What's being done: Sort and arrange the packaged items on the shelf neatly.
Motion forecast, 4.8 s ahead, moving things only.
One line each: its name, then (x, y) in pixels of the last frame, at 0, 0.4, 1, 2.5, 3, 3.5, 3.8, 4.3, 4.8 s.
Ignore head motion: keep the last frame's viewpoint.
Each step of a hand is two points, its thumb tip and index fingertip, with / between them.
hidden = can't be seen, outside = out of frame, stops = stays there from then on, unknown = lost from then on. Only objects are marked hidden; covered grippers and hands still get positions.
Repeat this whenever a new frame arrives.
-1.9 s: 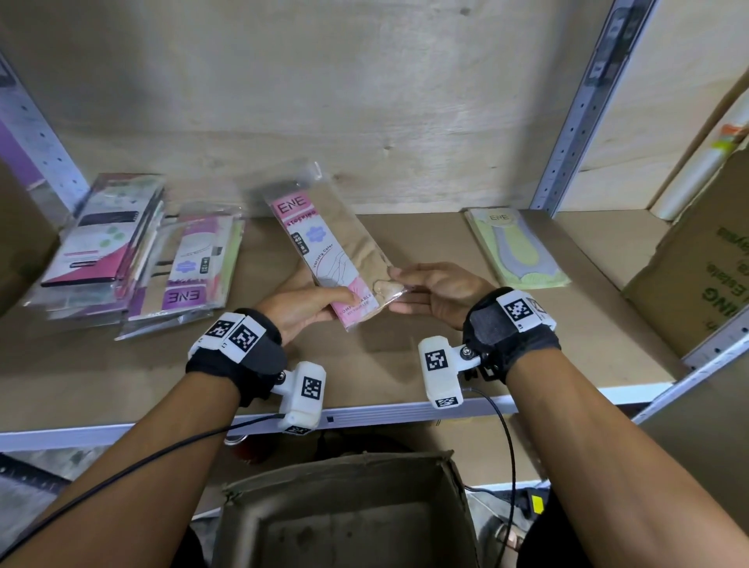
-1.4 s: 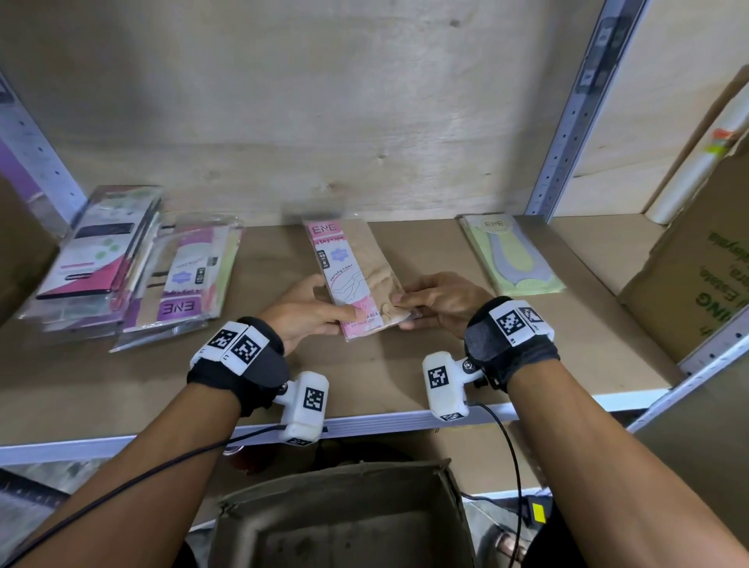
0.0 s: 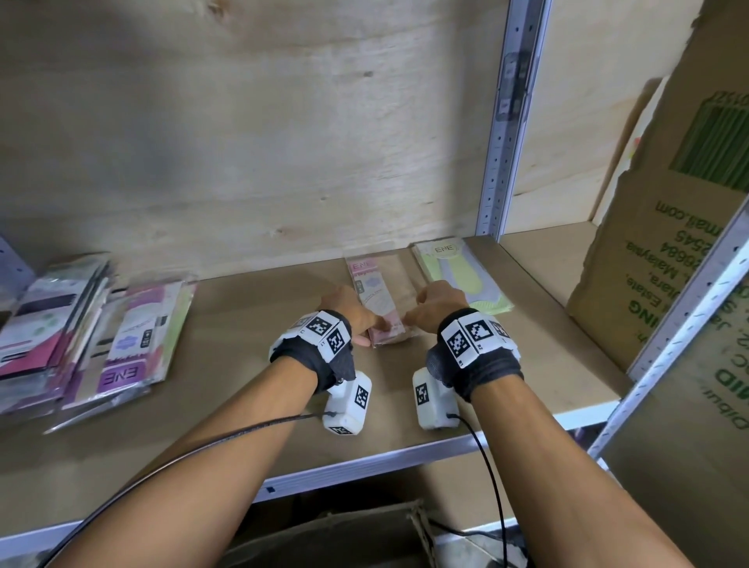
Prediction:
purple-label beige stocking packet: (129, 337) (129, 337) (129, 337) (284, 343) (288, 303) (297, 316) (298, 324) (295, 326) (294, 317)
left hand: (392, 329)/(375, 311) (306, 314)/(294, 310) (87, 320)/(94, 322) (224, 320)/(236, 328) (268, 331)/(270, 320) (272, 354)/(274, 342) (274, 360)/(268, 350) (279, 353)/(276, 352) (278, 344)/(278, 341)
right hand: (411, 317)/(424, 300) (372, 298)/(376, 285) (205, 332)/(205, 334) (333, 320)/(338, 314) (320, 320)/(322, 318) (320, 339)/(329, 331) (319, 340)/(338, 328) (312, 346)/(326, 323) (308, 338)/(321, 320)

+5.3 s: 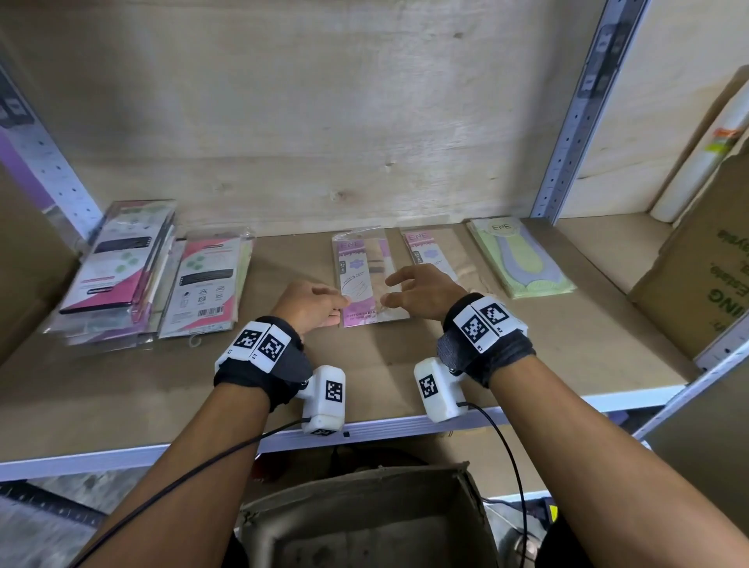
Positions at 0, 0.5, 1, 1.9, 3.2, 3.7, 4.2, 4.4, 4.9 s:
pink-label beige stocking packet: (206, 285) (206, 285) (201, 285) (285, 254) (362, 313) (362, 312) (402, 261) (420, 248) (454, 258)
left hand: (348, 302)/(344, 300) (269, 276)/(269, 271) (134, 269)/(138, 282) (255, 222)/(269, 237) (271, 240)/(284, 264) (295, 296)/(297, 305) (361, 252)/(368, 269) (401, 268)/(394, 262) (427, 277)/(421, 269)
right hand: (380, 298)/(387, 283) (366, 286)/(365, 283) (200, 297)/(233, 301) (323, 284)/(317, 266) (420, 317)/(411, 303) (425, 316)/(416, 300) (440, 284)/(446, 269) (445, 271)/(451, 258) (480, 275)/(486, 261)

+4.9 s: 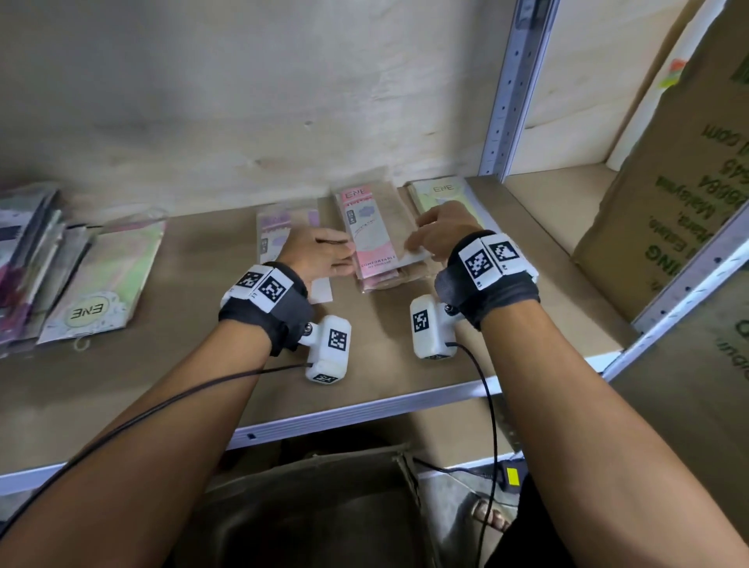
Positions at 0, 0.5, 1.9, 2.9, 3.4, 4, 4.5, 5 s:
pink-label beige stocking packet: (378, 228) (380, 236) (357, 219) stops
green packet with pink foot socks: (105, 281) (105, 281) (105, 281) (110, 279) (197, 304) (270, 230) (291, 235) (263, 298)
left hand: (352, 251)/(348, 243) (356, 262)/(351, 253) (170, 245)/(171, 247) outside (89, 255)/(82, 242) (207, 253)/(209, 247) (265, 256)/(269, 269) (171, 231)/(194, 257)
right hand: (408, 246)/(419, 229) (417, 252)/(425, 238) (286, 256)/(285, 254) (121, 307)/(151, 282) (244, 279)/(235, 274) (330, 214)/(321, 214) (323, 249)/(320, 238) (298, 282)/(295, 278)

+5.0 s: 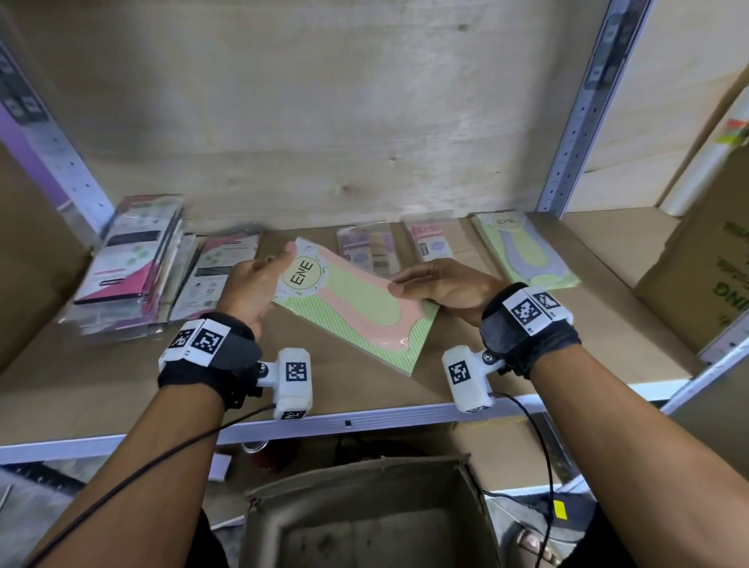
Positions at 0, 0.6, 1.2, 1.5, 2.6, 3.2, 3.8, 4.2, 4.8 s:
green packet with pink foot socks: (355, 305) (374, 282) (492, 204) (527, 223) (527, 247) stops
pink-label beige stocking packet: (215, 274) (215, 274) (215, 274) (215, 274) (215, 274) (215, 274) (215, 274) (205, 273) (253, 253)
left hand: (293, 242)/(300, 266) (298, 227)/(316, 240) (491, 241)/(486, 234) (534, 256)/(508, 245) (533, 261)/(498, 239) (343, 244)/(343, 245) (175, 255)/(178, 263) (147, 243)/(151, 250) (220, 217)/(237, 237)
right hand: (393, 292)/(387, 289) (426, 283)/(418, 282) (527, 238)/(533, 228) (568, 252)/(563, 252) (565, 267)/(572, 268) (470, 236)/(463, 236) (268, 276)/(266, 273) (222, 286)/(230, 278) (281, 262)/(273, 258)

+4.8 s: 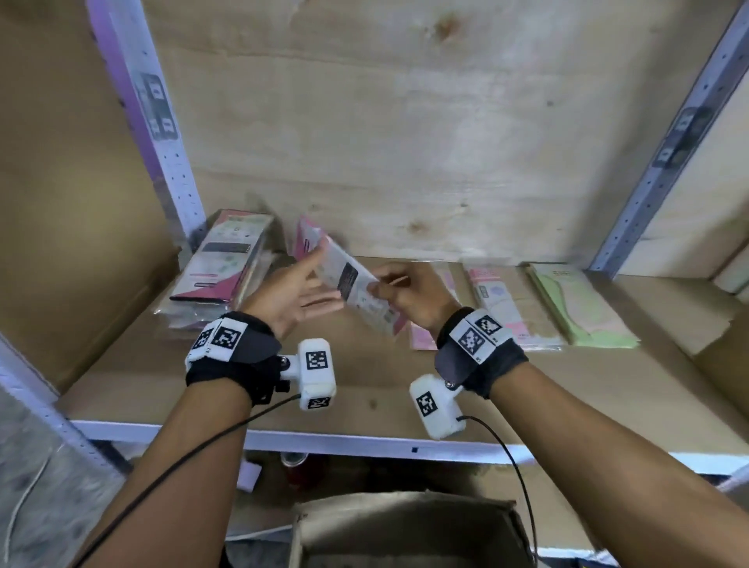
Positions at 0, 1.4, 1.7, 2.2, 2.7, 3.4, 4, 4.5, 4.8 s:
pink-label beige stocking packet: (349, 278) (426, 323) (431, 321) (444, 332) (441, 326) (477, 274) (520, 292) (518, 301) (506, 294)
left hand: (332, 243)/(330, 260) (359, 264)/(362, 277) (359, 264)/(363, 288) (374, 277)/(370, 302) (374, 268)/(374, 293) (479, 308)/(475, 307) (525, 332)/(499, 313) (522, 333)/(485, 315) (508, 313)/(482, 315)
right hand: (370, 288)/(364, 284) (476, 327)/(465, 312) (485, 326)/(470, 309) (497, 332)/(482, 317) (496, 326)/(488, 323) (506, 296)/(513, 292) (551, 316)/(557, 304) (546, 324)/(556, 313) (547, 312)/(554, 300)

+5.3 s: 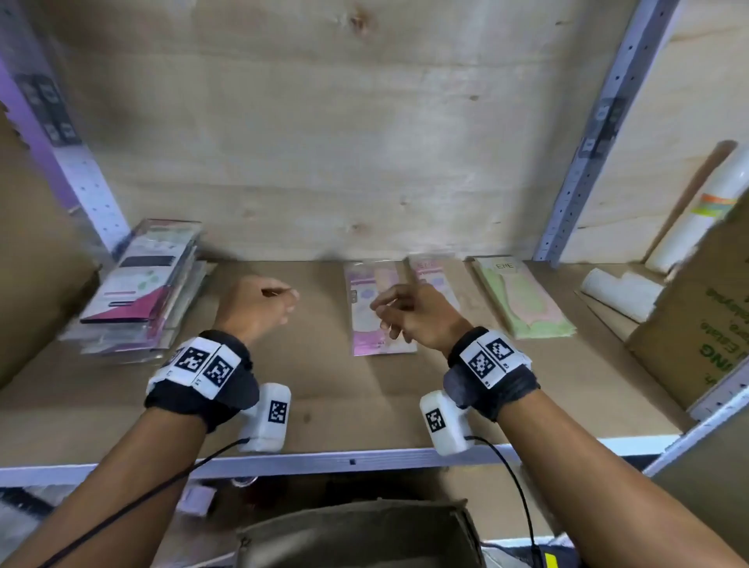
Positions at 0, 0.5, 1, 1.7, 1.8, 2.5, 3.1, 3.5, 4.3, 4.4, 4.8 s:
pink-label black stocking packet: (143, 271) (143, 271) (160, 275) (278, 290) (289, 296) (367, 322) (362, 306) (353, 293) (331, 321) stops
left hand: (294, 292)/(296, 295) (98, 306)/(92, 313) (123, 309)/(127, 313) (236, 268)/(245, 279) (254, 286)/(259, 289) (295, 288)/(306, 302) (299, 305)/(308, 296) (324, 320)/(330, 297) (249, 262)/(266, 282) (249, 267)/(264, 283) (247, 272)/(262, 292)
right hand: (381, 309)/(376, 312) (202, 304)/(198, 297) (165, 310)/(170, 307) (328, 323)/(310, 298) (334, 335)/(328, 300) (429, 307)/(428, 277) (422, 273)/(421, 279) (372, 317)/(372, 287) (380, 333)/(372, 314) (382, 328)/(374, 309) (384, 327)/(375, 305)

